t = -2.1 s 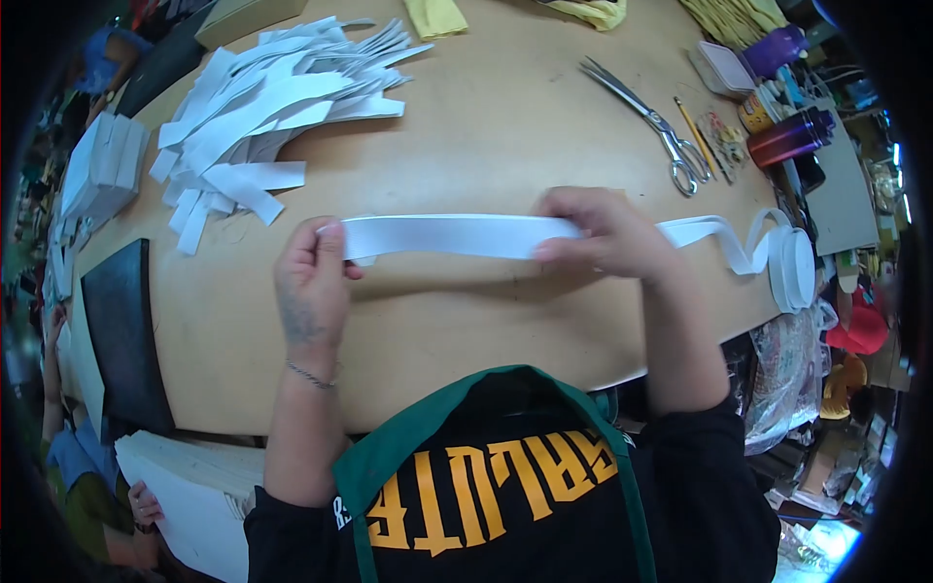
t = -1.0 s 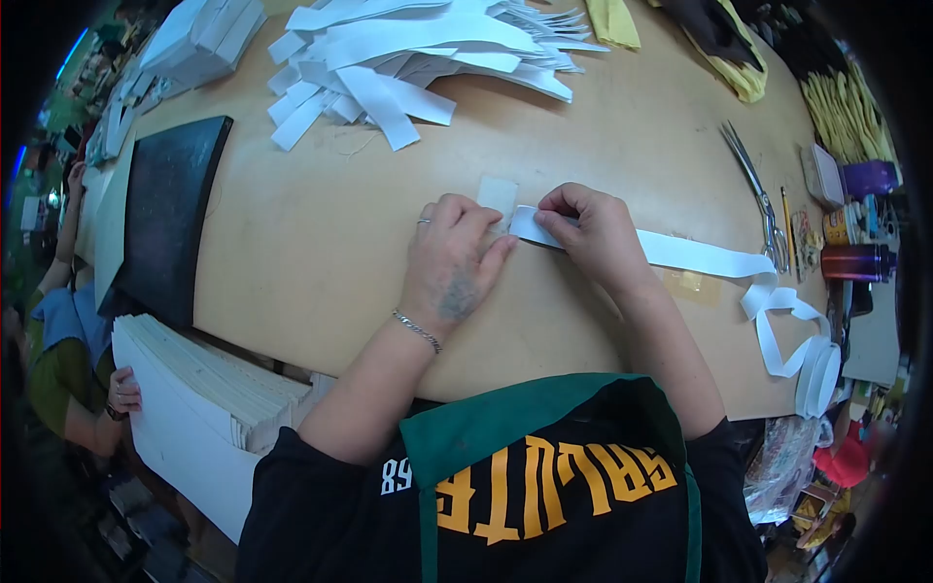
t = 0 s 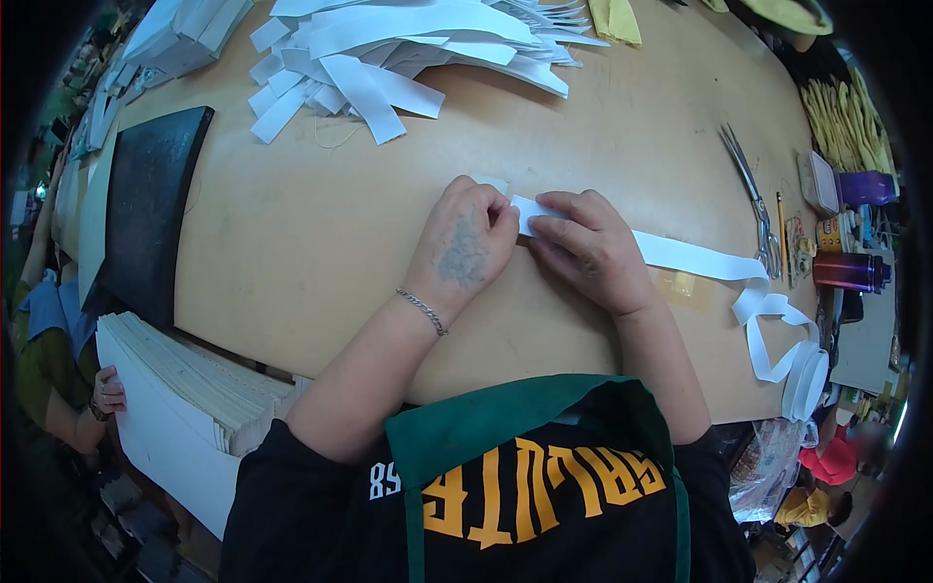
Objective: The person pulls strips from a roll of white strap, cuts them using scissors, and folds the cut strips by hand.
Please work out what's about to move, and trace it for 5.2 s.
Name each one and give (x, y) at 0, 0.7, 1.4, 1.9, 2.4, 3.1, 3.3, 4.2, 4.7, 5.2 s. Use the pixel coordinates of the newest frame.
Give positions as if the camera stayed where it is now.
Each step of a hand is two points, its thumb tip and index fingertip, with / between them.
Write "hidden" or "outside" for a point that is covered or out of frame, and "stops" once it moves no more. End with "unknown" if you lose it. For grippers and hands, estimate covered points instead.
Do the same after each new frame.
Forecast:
long white strap on a roll: (671, 254) (661, 247) (662, 246) (666, 251) (674, 254) (671, 252) (669, 252) (697, 260) (665, 263) (678, 267)
left hand: (512, 211)/(501, 211) (492, 230)/(491, 217) (495, 229)/(497, 220) (490, 235)/(495, 226) (488, 238)/(503, 221) (490, 231)/(498, 216) (490, 232)/(498, 216) (487, 238)/(519, 214) stops
right hand: (540, 241)/(537, 223) (531, 235)/(520, 213) (530, 235)/(513, 211) (527, 233)/(513, 211) (526, 235)/(520, 214) (528, 233)/(519, 212) (527, 233)/(518, 212) (537, 245)/(542, 224) (660, 286)/(674, 235) (703, 296)/(714, 264)

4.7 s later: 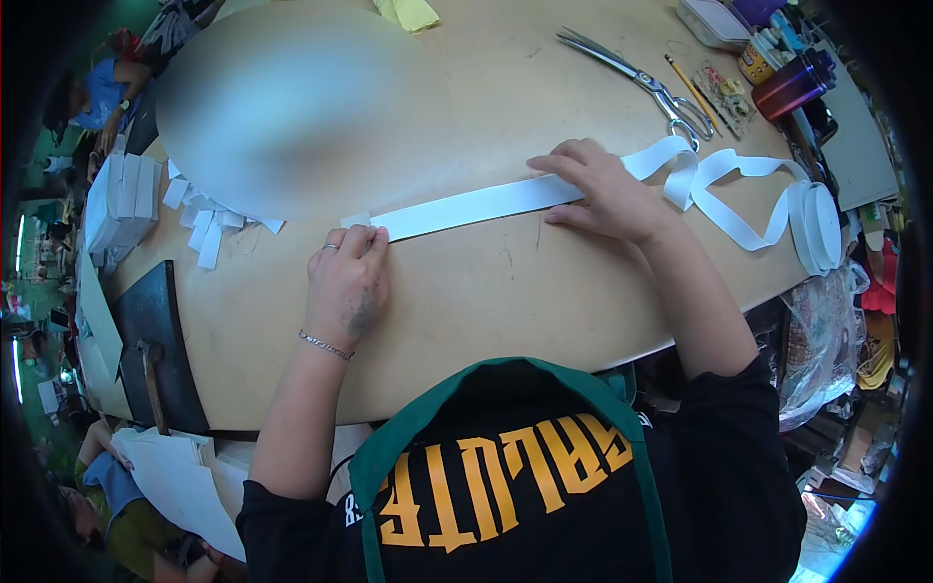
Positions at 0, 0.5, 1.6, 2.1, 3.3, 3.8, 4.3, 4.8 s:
large metal scissors: (650, 85) (650, 85) (650, 85) (650, 85) (650, 323) (612, 318) (594, 290) (589, 289)
long white strap on a roll: (539, 194) (553, 190) (575, 187) (610, 185) (625, 181) (625, 181) (622, 185) (619, 187)
left hand: (367, 265)/(382, 234) (368, 262)/(382, 235) (439, 252)/(453, 219) (509, 269)/(515, 207) stops
right hand: (553, 217)/(534, 164) (604, 202)/(605, 164) (492, 271)/(506, 215) (508, 267)/(517, 217) (661, 389)/(648, 393) (615, 370)/(619, 404) (588, 339)/(593, 374) (578, 339)/(585, 373)

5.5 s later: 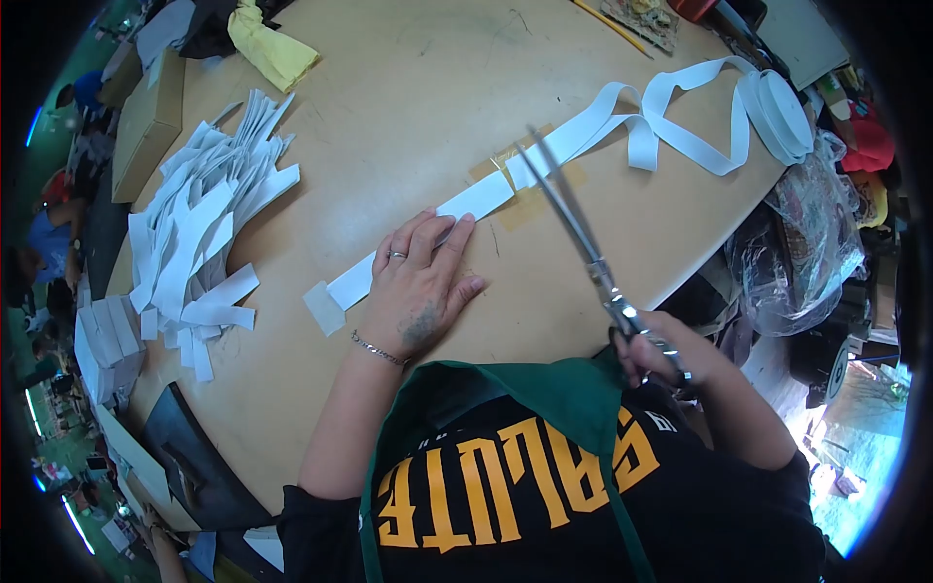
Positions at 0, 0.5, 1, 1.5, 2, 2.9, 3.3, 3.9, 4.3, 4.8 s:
large metal scissors: (602, 277) (536, 32) stops
long white strap on a roll: (590, 125) (590, 125) (590, 125) (590, 125) (590, 125) (657, 93) (639, 99) (673, 175) (626, 180) (664, 166)
short white strap strip: (401, 254) (413, 237) (423, 232) (423, 233) (410, 244) (270, 181) hidden hidden hidden hidden
left hand: (481, 283)/(465, 222) (479, 282)/(465, 222) (479, 281)/(466, 221) (480, 284)/(466, 222) (471, 278)/(457, 222) (306, 175)/(280, 140) (470, 158)/(449, 132) (541, 210)/(541, 193) (478, 180)/(502, 171) (499, 226)/(502, 198)
right hand: (633, 347)/(628, 354) (584, 64)/(587, 47) (535, 199)/(516, 174) (523, 238)/(509, 200) (494, 204)/(487, 180) (515, 82)/(509, 51) (511, 97)/(509, 82) (527, 204)/(529, 194) (639, 133)/(594, 138) (496, 190)/(484, 148)

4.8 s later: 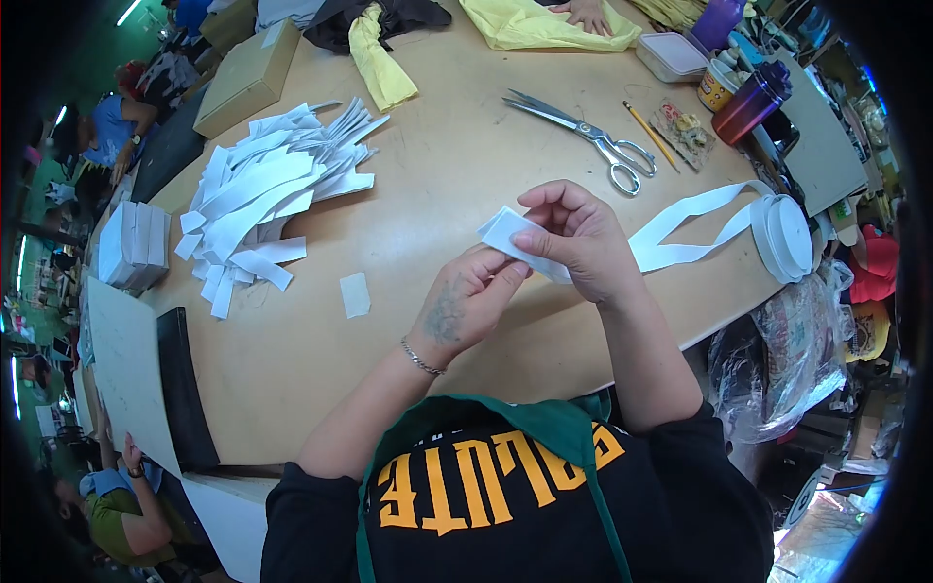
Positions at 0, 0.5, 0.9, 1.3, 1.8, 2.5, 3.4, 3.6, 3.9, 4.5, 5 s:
long white strap on a roll: (641, 251) (635, 258) (557, 243) (569, 252) (588, 260) (590, 258) (350, 365) (439, 268) (573, 252) (541, 264) (534, 265)
left hand: (516, 266)/(524, 250) (499, 248)/(500, 242) (409, 251)/(422, 261) (277, 308)/(291, 307) (145, 392)/(153, 382) (153, 416)/(160, 409) (98, 374)/(111, 364) (178, 320)/(191, 324) (395, 295)/(409, 299) (403, 302)/(423, 300) (407, 303)/(424, 309)
right hand: (522, 238)/(523, 209) (506, 250)/(510, 236) (577, 258)/(596, 230) (725, 246)/(745, 205) (770, 285)/(786, 244) (767, 252)/(791, 225) (544, 363)/(542, 348) (720, 271)/(716, 267) (773, 209)/(775, 197) (426, 321)/(414, 287) (423, 315)/(411, 284)

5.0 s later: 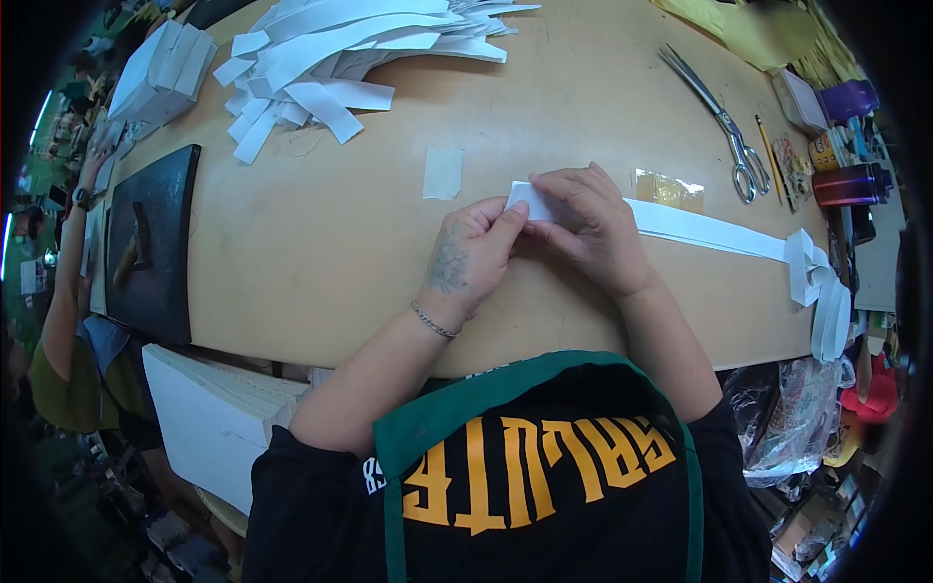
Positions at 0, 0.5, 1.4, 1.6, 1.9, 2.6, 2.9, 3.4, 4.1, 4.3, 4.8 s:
long white strap on a roll: (668, 223) (648, 202) (617, 175) (618, 175) (616, 172) (618, 171) (657, 183) (642, 194) (653, 199) (650, 195) (703, 210)
left hand: (523, 204)/(534, 220) (466, 174)/(454, 190) (456, 189)/(451, 184) (454, 190)/(450, 184) (451, 191)/(447, 185) (456, 199)/(463, 181) (476, 200)/(486, 178) (473, 196)/(505, 175) (484, 200)/(527, 179) (482, 201)/(528, 180) (491, 194)/(529, 182)
right hand: (533, 226)/(535, 183) (491, 194)/(489, 171) (492, 191)/(484, 173) (492, 188)/(479, 170) (492, 189)/(476, 170) (491, 189)/(486, 172) (494, 198)/(498, 171) (656, 221)/(647, 203) (665, 223)/(665, 214) (665, 217)/(662, 206) (635, 222)/(630, 199)

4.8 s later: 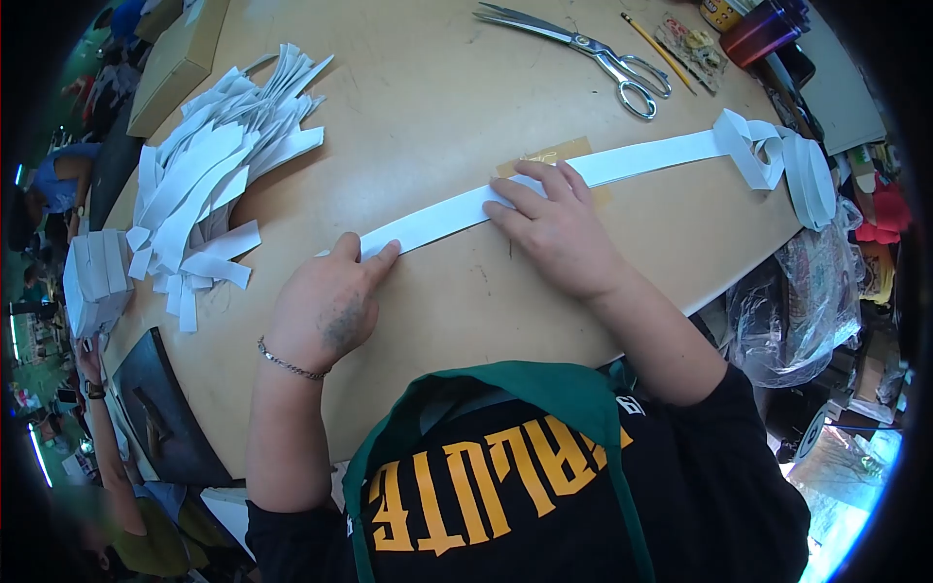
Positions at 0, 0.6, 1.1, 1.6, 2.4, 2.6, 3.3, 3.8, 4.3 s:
large metal scissors: (590, 47) (590, 47) (590, 47) (605, 54) (601, 333) (599, 339) (575, 307) (566, 286) (565, 279)
long white strap on a roll: (583, 172) (576, 171) (553, 177) (572, 175) (574, 179) (574, 179) (573, 177) (563, 172) (559, 168)
left hand: (360, 285)/(390, 250) (461, 255)/(475, 229) (468, 251)/(486, 223) (467, 255)/(477, 216) (462, 239)/(474, 217) stops
right hand: (511, 229)/(497, 207) (521, 233)/(502, 205) (583, 135)/(572, 105) (635, 98)/(648, 95) (619, 389)/(621, 408) (614, 394)/(617, 411) (575, 357)/(579, 381) (569, 344)/(576, 373) (568, 341)/(581, 374)

